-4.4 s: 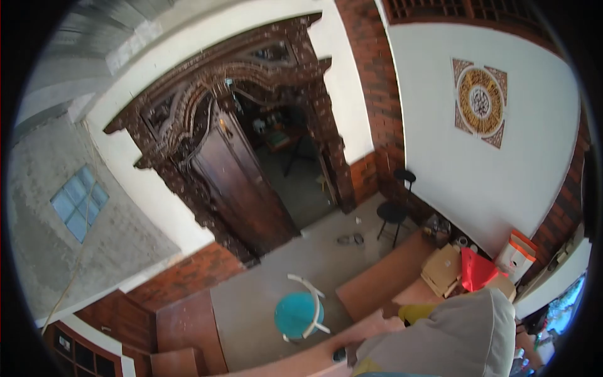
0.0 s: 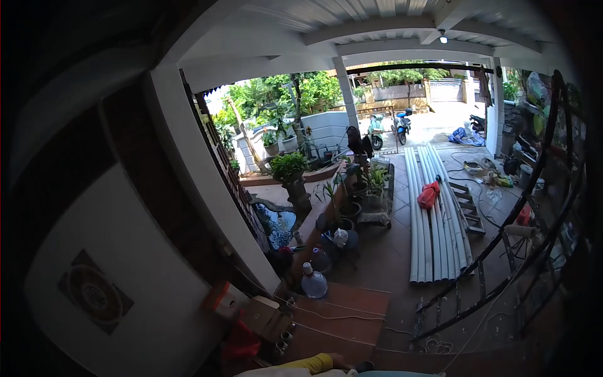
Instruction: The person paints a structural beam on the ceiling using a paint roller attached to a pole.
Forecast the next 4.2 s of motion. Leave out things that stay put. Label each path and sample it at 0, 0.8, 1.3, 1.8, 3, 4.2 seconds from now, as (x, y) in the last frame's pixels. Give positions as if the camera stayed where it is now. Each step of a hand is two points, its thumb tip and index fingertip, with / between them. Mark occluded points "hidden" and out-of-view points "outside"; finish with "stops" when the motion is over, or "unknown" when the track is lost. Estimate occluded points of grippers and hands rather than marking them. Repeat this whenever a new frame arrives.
long paint roller with orange handle: hidden (497, 362) outside hidden hidden hidden
left hand: (348, 364)/(344, 363) (402, 336)/(397, 334) (475, 234)/(482, 227) (466, 251)/(507, 211) unknown

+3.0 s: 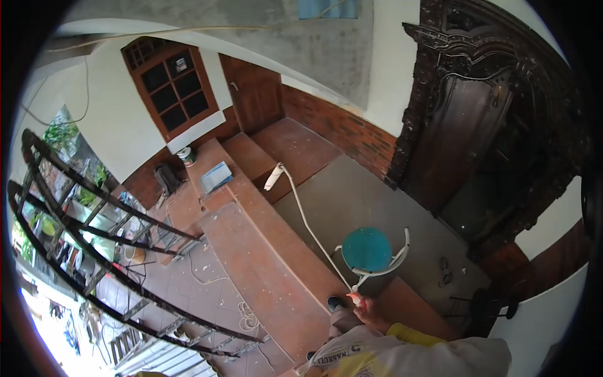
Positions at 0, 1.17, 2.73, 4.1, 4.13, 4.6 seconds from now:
long paint roller with orange handle: (314, 236) (329, 172) (265, 61) hidden hidden (250, 34)
right hand: (355, 308)/(356, 302) (358, 229)/(356, 224) (282, 107)/(284, 112) unknown

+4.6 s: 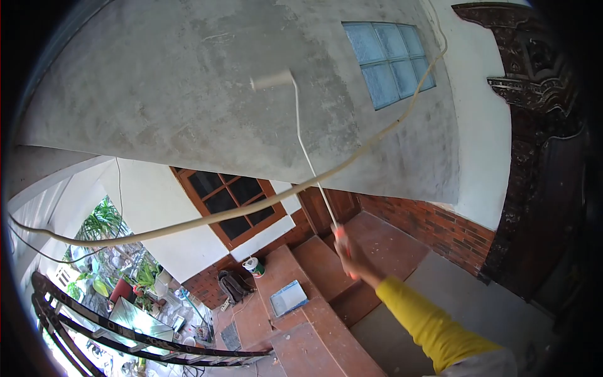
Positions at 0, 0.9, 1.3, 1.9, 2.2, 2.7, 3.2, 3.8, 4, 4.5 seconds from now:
long paint roller with orange handle: (309, 164) (289, 171) (278, 126) (341, 224) (364, 179) (376, 167) (378, 135) (385, 164) (374, 147) (374, 146)
thick beige electrical cable: (264, 204) (244, 204) (251, 218) (278, 213) (304, 204) (321, 192) (337, 179) (331, 188) (333, 188) (312, 194)
left hand: outside/(329, 375) (187, 211)/(200, 191) (186, 228)/(217, 210) (226, 229)/(239, 207) (234, 225)/(250, 202) (236, 219)/(250, 194) (234, 214)/(246, 185) (235, 219)/(246, 192) (234, 222)/(247, 193) (267, 204)/(284, 186)
right hand: (337, 245)/(335, 233) (321, 257)/(324, 246) (313, 203)/(314, 197) (370, 306)/(368, 295) (389, 248)/(383, 243) (407, 232)/(401, 228) (409, 190)/(400, 190) (423, 221)/(415, 222) (408, 213)/(402, 212) (418, 204)/(414, 213)

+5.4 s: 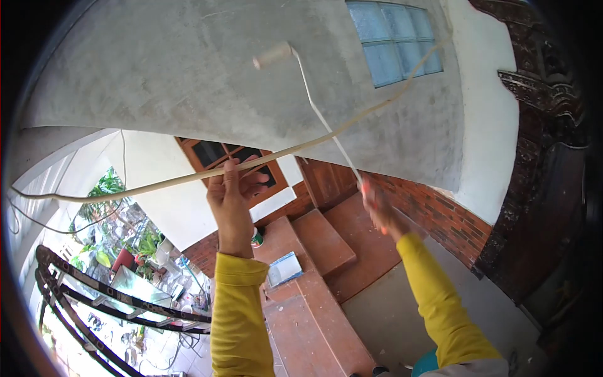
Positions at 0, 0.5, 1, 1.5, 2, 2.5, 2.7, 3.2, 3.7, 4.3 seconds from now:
long paint roller with orange handle: (324, 123) (315, 180) (245, 56) (318, 216) (368, 278) (354, 290) (339, 301) (303, 282) (275, 264) (283, 267)
thick beige electrical cable: (254, 162) (237, 164) (220, 170) (172, 178) hidden hidden hidden hidden hidden hidden
left hand: (229, 163)/(240, 160) (230, 159)/(249, 155) (233, 160)/(256, 157) (227, 173)/(243, 182) (233, 279)/(233, 279) outside outside outside outside unknown
right hand: (365, 197)/(362, 194) (345, 259)/(344, 246) (277, 117)/(288, 124) (329, 262)/(331, 246) (385, 326)/(387, 316) (380, 337)/(383, 334) (366, 339)/(369, 339) (325, 312)/(327, 310) (287, 278)/(289, 276) (288, 281)/(291, 278)

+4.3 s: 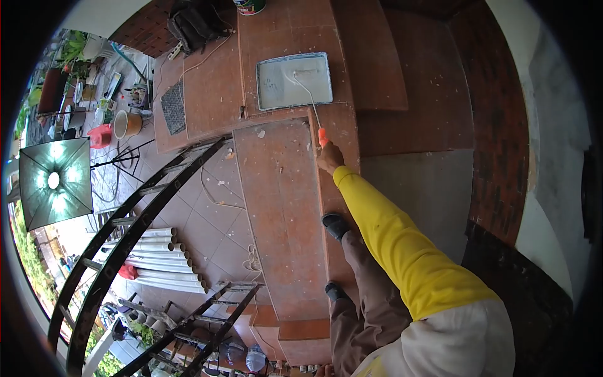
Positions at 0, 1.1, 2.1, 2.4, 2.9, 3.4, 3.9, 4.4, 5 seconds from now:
long paint roller with orange handle: (314, 108) (324, 99) (327, 127) (324, 125) (314, 117) (314, 118) (314, 129) (327, 131) (339, 126)
right hand: (319, 154)/(325, 145) (335, 140)/(342, 127) (332, 173)/(335, 165) (328, 175)/(330, 171) (330, 155)/(327, 160) (329, 153)/(330, 164) (332, 171)/(332, 182) (347, 177)/(342, 189) (353, 201)/(357, 198)

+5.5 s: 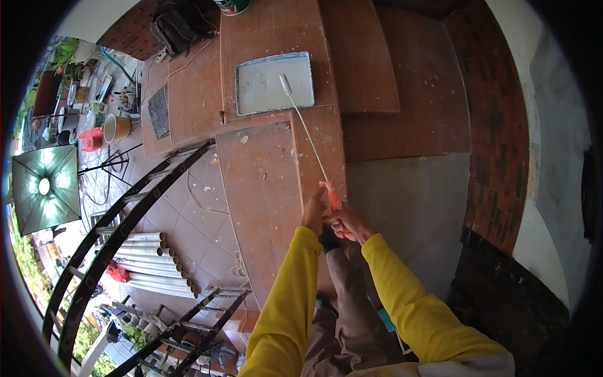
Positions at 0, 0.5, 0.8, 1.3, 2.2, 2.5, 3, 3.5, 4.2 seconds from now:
long paint roller with orange handle: (308, 135) (307, 134) (304, 133) (302, 145) (299, 138) (304, 141) (309, 142) (317, 144) (319, 142)
left hand: (321, 192)/(324, 197) (329, 198)/(327, 199) (327, 196)/(318, 196) (343, 209)/(334, 199) (329, 205)/(323, 201) (321, 227)/(321, 223) (326, 236)/(324, 231) (335, 230)/(326, 220) (335, 223)/(330, 219)

